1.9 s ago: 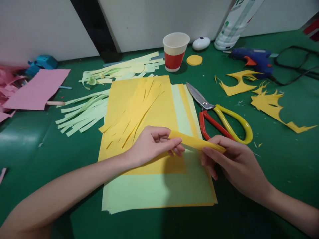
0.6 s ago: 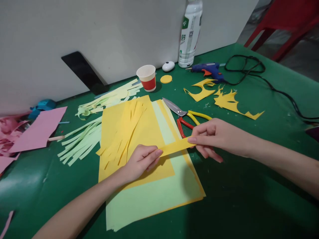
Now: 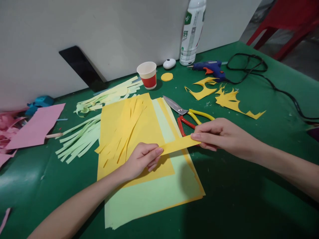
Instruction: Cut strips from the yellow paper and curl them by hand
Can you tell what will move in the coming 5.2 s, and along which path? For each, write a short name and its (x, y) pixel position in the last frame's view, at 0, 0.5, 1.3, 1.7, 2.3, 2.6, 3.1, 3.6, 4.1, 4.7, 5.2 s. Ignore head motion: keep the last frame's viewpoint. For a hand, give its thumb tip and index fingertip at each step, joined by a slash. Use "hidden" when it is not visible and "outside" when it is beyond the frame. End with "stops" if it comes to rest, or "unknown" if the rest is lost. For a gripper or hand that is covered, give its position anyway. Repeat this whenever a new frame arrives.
yellow paper strip: (179, 144) (180, 144) (174, 139) (176, 140) (182, 165) (174, 173) (167, 158) (173, 153) (170, 154) (167, 133) (155, 152)
left hand: (164, 150)/(150, 165) (163, 150)/(149, 165) (160, 145)/(150, 162) (161, 150)/(158, 167) (173, 170)/(171, 171) (173, 157)/(167, 171) (159, 154)/(159, 168) (169, 152)/(175, 150) (166, 148)/(171, 154) (174, 140)/(178, 151) (166, 162)/(169, 168)
right hand: (187, 137)/(210, 151) (189, 134)/(210, 151) (193, 121)/(193, 132) (185, 134)/(188, 134) (191, 153)/(195, 155) (182, 158)/(183, 162) (190, 137)/(183, 145) (184, 151)/(191, 168) (183, 148)/(185, 166) (175, 122)/(181, 128) (164, 142)/(168, 144)

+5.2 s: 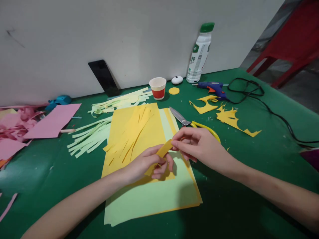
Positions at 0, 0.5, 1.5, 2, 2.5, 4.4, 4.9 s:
scissors with red and yellow handles: (187, 123) (187, 123) (182, 117) (176, 130) (166, 150) hidden (147, 156)
yellow paper strip: (162, 153) (163, 143) (144, 125) (129, 118) (132, 118) (140, 137) (141, 131)
left hand: (170, 162)/(173, 167) (163, 148)/(167, 161) (144, 128)/(148, 133) (129, 116)/(134, 124) (131, 119)/(135, 128) (143, 141)/(147, 150) (138, 136)/(142, 149)
right hand: (171, 145)/(173, 147) (181, 124)/(183, 126) (191, 131)/(183, 128) unknown

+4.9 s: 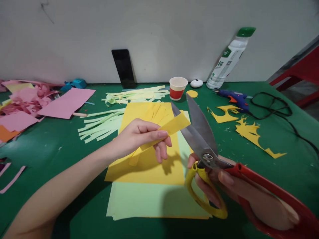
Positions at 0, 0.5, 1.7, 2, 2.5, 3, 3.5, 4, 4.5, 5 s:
yellow paper strip: (168, 129) (163, 124) (159, 141) (159, 141) (159, 141) hidden hidden hidden hidden hidden
yellow paper strip: hidden hidden hidden hidden (152, 122) (176, 141) (194, 149) (187, 169) (184, 161) (198, 140)
left hand: (169, 134)/(172, 149) (165, 126)/(167, 134) (152, 130)/(148, 129) (152, 130)/(148, 128) (152, 129)/(147, 128) (179, 144)/(167, 156) (187, 148)/(195, 167) (190, 159)/(185, 166) (188, 163)/(189, 166) (183, 148)/(178, 136)

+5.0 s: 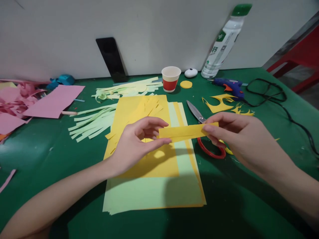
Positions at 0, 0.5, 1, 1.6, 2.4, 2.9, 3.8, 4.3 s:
yellow paper strip: (187, 131) (189, 131) (189, 134) (189, 134) (175, 153) (171, 172) (172, 163) (174, 163)
left hand: (172, 140)/(167, 129) (169, 134)/(165, 134) (167, 136)/(166, 135) (166, 137)/(166, 135) (168, 140)/(170, 141) (179, 161)/(182, 165) (184, 166)/(182, 180) (184, 164)/(184, 181)
right hand: (199, 127)/(204, 131) (201, 131)/(205, 129) (199, 135)/(198, 135) (198, 135)/(199, 136) (176, 166)/(179, 168) (180, 160)/(185, 162) (183, 158)/(187, 164) (185, 158)/(190, 164)

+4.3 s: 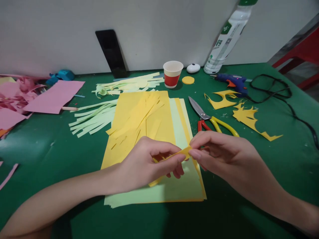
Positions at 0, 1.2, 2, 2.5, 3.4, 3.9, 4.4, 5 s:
yellow paper strip: (175, 157) (177, 171) (176, 169) (176, 171) (187, 131) (186, 128) (181, 144) (187, 163)
left hand: (187, 159)/(186, 175) (191, 164)/(189, 183) (192, 169)/(188, 189) (191, 174)/(190, 191) (171, 134)/(171, 138) (168, 127)/(170, 131) (174, 140)/(178, 144) (179, 144)/(180, 157)
right hand: (187, 152)/(192, 159) (195, 147)/(206, 177) (187, 164)/(199, 184) (190, 170)/(201, 189) (218, 128)/(213, 143) (215, 128)/(214, 144) (187, 146)/(186, 156) (176, 156)/(181, 178)

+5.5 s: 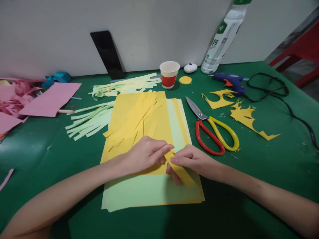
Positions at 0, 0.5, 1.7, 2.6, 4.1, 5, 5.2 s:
yellow paper strip: (179, 169) (178, 164) (177, 163) (180, 160) (179, 158) (176, 154) (175, 147)
left hand: (173, 147)/(166, 162) (169, 139)/(168, 149) (174, 144)/(173, 148) (176, 162)/(180, 160) (174, 161)/(176, 165) (182, 160)/(187, 165) (178, 153)/(189, 160)
right hand: (167, 158)/(170, 178) (168, 156)/(170, 176) (169, 152)/(165, 171) (185, 158)/(183, 162) (186, 160)/(184, 162) (185, 147)/(186, 155) (189, 133)/(190, 137)

